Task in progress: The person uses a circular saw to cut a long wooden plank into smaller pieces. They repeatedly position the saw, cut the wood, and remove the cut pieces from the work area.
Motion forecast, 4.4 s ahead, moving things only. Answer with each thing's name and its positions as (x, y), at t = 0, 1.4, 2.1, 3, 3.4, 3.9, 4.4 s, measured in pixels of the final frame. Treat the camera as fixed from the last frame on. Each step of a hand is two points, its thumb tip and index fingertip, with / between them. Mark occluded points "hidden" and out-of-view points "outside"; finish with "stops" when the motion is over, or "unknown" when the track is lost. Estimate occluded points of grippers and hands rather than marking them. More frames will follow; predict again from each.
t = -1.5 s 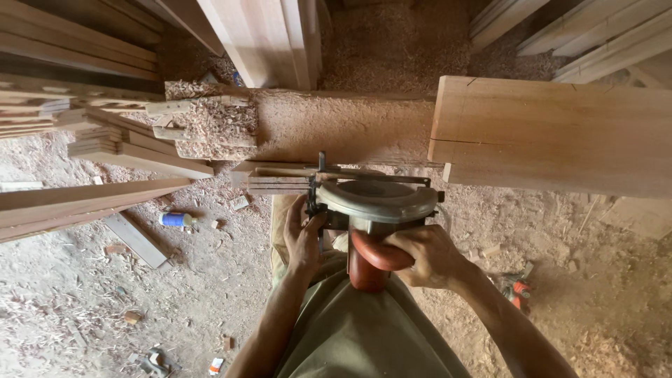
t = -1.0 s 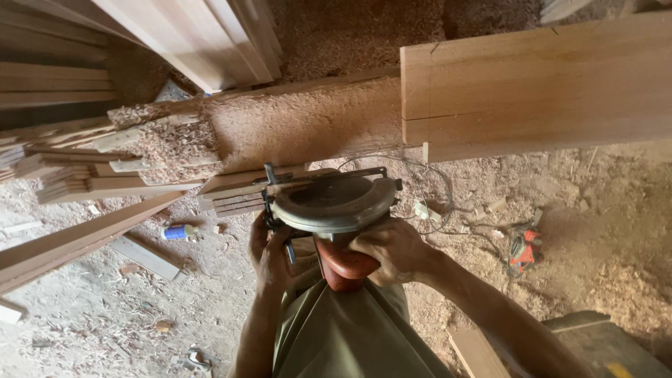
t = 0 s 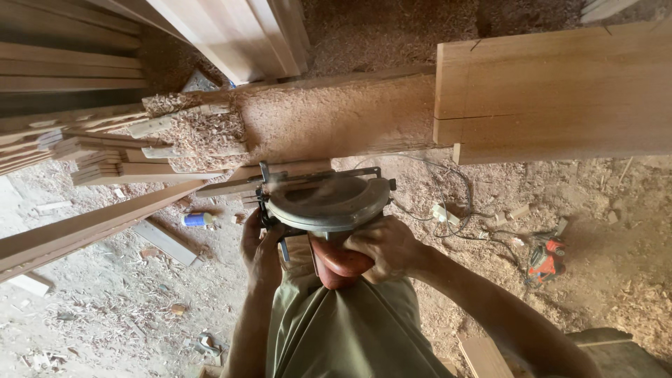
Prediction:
circular saw with red handle: (329, 218) (279, 221) (295, 262) (496, 295) (519, 339) (500, 363) (514, 347)
wooden board with grooved edges: (268, 181) (268, 181) (268, 181) (268, 181) (302, 182) (306, 217) (310, 207)
left hand: (278, 226)/(266, 206) (226, 230)/(217, 210) (232, 268)/(202, 246) (470, 314)/(521, 311) (294, 176)/(303, 142) (276, 225)/(292, 206) (331, 202)/(342, 187)
right hand: (366, 261)/(351, 247) (300, 266)/(289, 253) (307, 307)/(291, 296) (449, 336)/(457, 310) (471, 352)/(506, 320) (481, 364)/(492, 338) (495, 357)/(512, 324)

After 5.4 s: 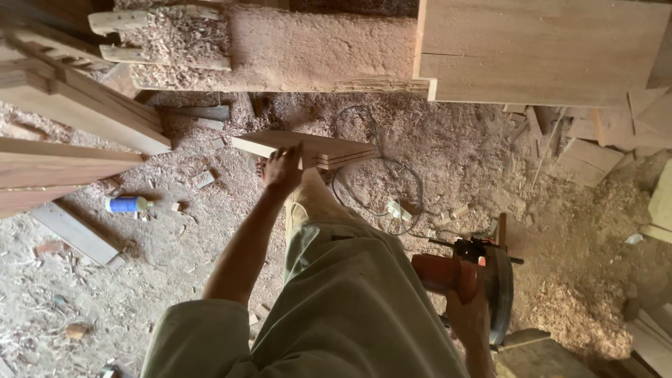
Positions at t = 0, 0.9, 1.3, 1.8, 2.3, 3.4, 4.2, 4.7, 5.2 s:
circular saw with red handle: (478, 281) (476, 273) (479, 267) (470, 254) (466, 249) (365, 165) (320, 151) (302, 154) (288, 146)
wooden board with grooved edges: (304, 150) (250, 166) (241, 172) (263, 154) (277, 102) (251, 109) stops
left hand: (303, 162)/(310, 139) (269, 180)/(263, 155) (237, 170)/(226, 173) (256, 155)/(242, 172) (239, 95)/(223, 90) (295, 163)/(268, 140) (259, 163)/(250, 145) (243, 163)/(236, 146) (229, 152)/(223, 141)
right hand: (455, 293)/(475, 273) (456, 285)/(472, 263) (461, 279)/(478, 259) (454, 266)/(468, 246) (446, 259)/(469, 241) (392, 212)/(365, 180) (336, 193)/(329, 170) (332, 193)/(315, 175) (315, 185)/(301, 166)

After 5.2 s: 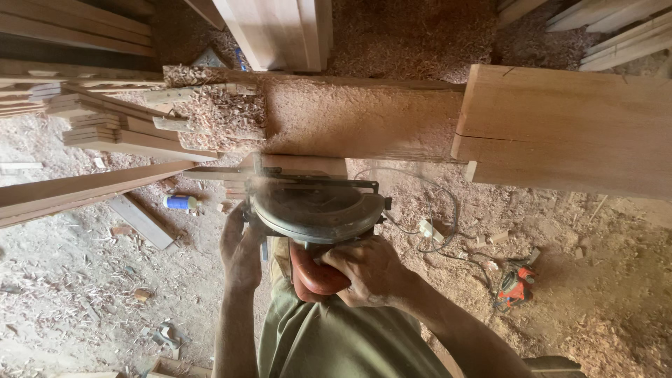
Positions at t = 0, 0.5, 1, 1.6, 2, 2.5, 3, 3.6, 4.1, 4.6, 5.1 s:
circular saw with red handle: (315, 223) (294, 224) (262, 225) (252, 239) (492, 317) (510, 355) (508, 335) (498, 333) (502, 330) (500, 337) (506, 340)
wooden board with grooved edges: (286, 171) (286, 171) (286, 171) (286, 171) (292, 171) (301, 174) (212, 241) (238, 189) (263, 163) (181, 228) (241, 222)
left hand: (257, 218)/(253, 199) (233, 219)/(227, 199) (202, 220)/(198, 201) (160, 244)/(160, 216) (242, 155)/(271, 158) (281, 170)/(278, 160) (260, 244)/(226, 243) (300, 212)/(224, 214) (122, 89)/(70, 88) (145, 189)/(50, 175) (243, 243)/(223, 245)
right hand: (337, 276)/(324, 260) (307, 278)/(298, 265) (268, 275)/(266, 268) (256, 301)/(233, 284) (461, 349)/(452, 338) (484, 365)/(497, 351) (485, 348)/(503, 326) (475, 345)/(497, 325) (478, 341)/(500, 325) (481, 350)/(497, 325) (486, 350)/(504, 329)

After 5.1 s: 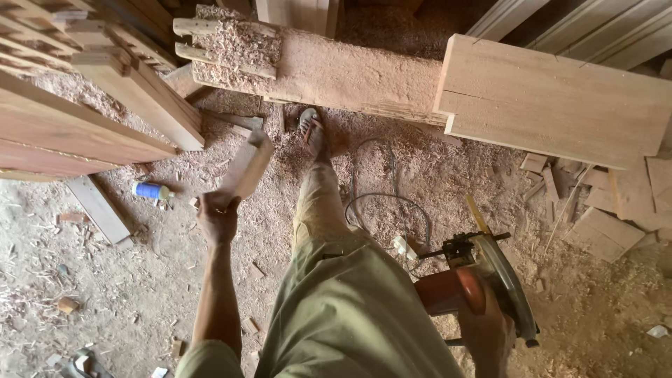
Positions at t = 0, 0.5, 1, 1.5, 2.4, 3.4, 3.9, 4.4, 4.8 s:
circular saw with red handle: (481, 287) (478, 288) (480, 292) (488, 297) (405, 173) (366, 141) (333, 138) (304, 134) (291, 134)
wooden board with grooved edges: (242, 173) (244, 175) (301, 116) (313, 112) (303, 113) stops
left hand: (238, 196)/(219, 193) (236, 182)/(233, 168) (313, 120)/(323, 107) (323, 117)/(335, 106) (310, 140)/(294, 119) (312, 146)/(307, 130) (282, 138)/(279, 127) (255, 130)/(253, 124) (240, 129)/(240, 121)
right hand: (464, 296)/(479, 280) (460, 299)/(476, 280) (463, 298)/(485, 283) (469, 302)/(494, 293) (415, 208)/(412, 194) (376, 167)/(374, 154) (333, 162)/(331, 148) (300, 160)/(300, 146) (291, 167)/(288, 145)

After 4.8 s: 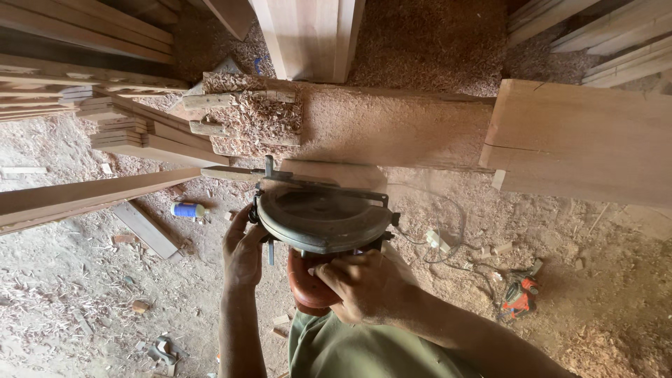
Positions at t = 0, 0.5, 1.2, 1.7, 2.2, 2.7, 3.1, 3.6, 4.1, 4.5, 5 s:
circular saw with red handle: (320, 231) (313, 229) (277, 252) (419, 247) (398, 239) (381, 237) (369, 233) (353, 231) (324, 232) (288, 229) (439, 287)
left hand: (262, 222)/(260, 203) (255, 221)/(251, 203) (215, 247)/(210, 225) (352, 232)/(329, 206) (333, 237)/(321, 211) (321, 236)/(315, 213) (313, 236)/(303, 212) (293, 234)/(283, 212) (264, 230)/(254, 210) (232, 223)/(225, 208) (277, 218)/(276, 201)
right hand: (328, 294)/(321, 270) (314, 289)/(311, 270) (294, 305)/(288, 299) (426, 301)/(421, 289) (411, 292)/(409, 279) (408, 293)/(400, 276) (404, 285)/(394, 273) (384, 278)/(375, 267) (349, 280)/(350, 278) (299, 279)/(293, 268) (427, 332)/(424, 326)

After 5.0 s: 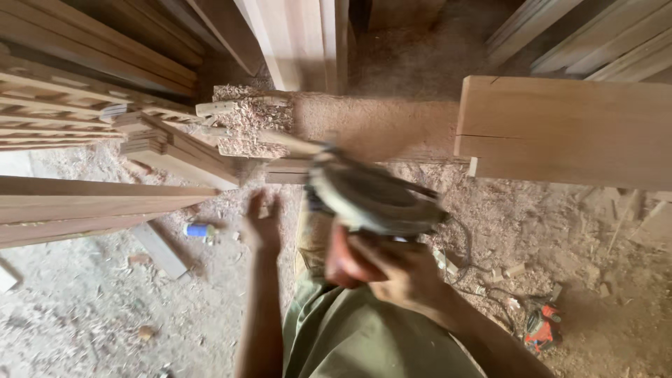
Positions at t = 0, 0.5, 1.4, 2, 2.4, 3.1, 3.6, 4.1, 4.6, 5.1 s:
circular saw with red handle: (368, 213) (513, 317) (509, 320) (512, 317) (507, 302) (406, 211) (390, 208) (360, 209) (327, 207) (314, 205)
wooden board with grooved edges: (292, 171) (303, 178) (385, 200) (320, 163) (317, 164) (310, 172) stops
left hand: (254, 192)/(258, 184) (322, 154)/(312, 159) (371, 194)/(394, 183) (321, 174)/(340, 157) (315, 178)/(324, 156) (355, 207)/(339, 184) (341, 211)/(333, 190) (312, 210)/(306, 192) (280, 206)/(275, 191) (267, 202)/(264, 190)
right hand: (363, 258)/(352, 243) (482, 336)/(487, 320) (483, 339)/(496, 321) (485, 330)/(495, 313) (488, 327)/(498, 306) (421, 250)/(417, 239) (407, 245)/(404, 235) (368, 247)/(364, 237) (330, 247)/(327, 234) (316, 251)/(310, 227)

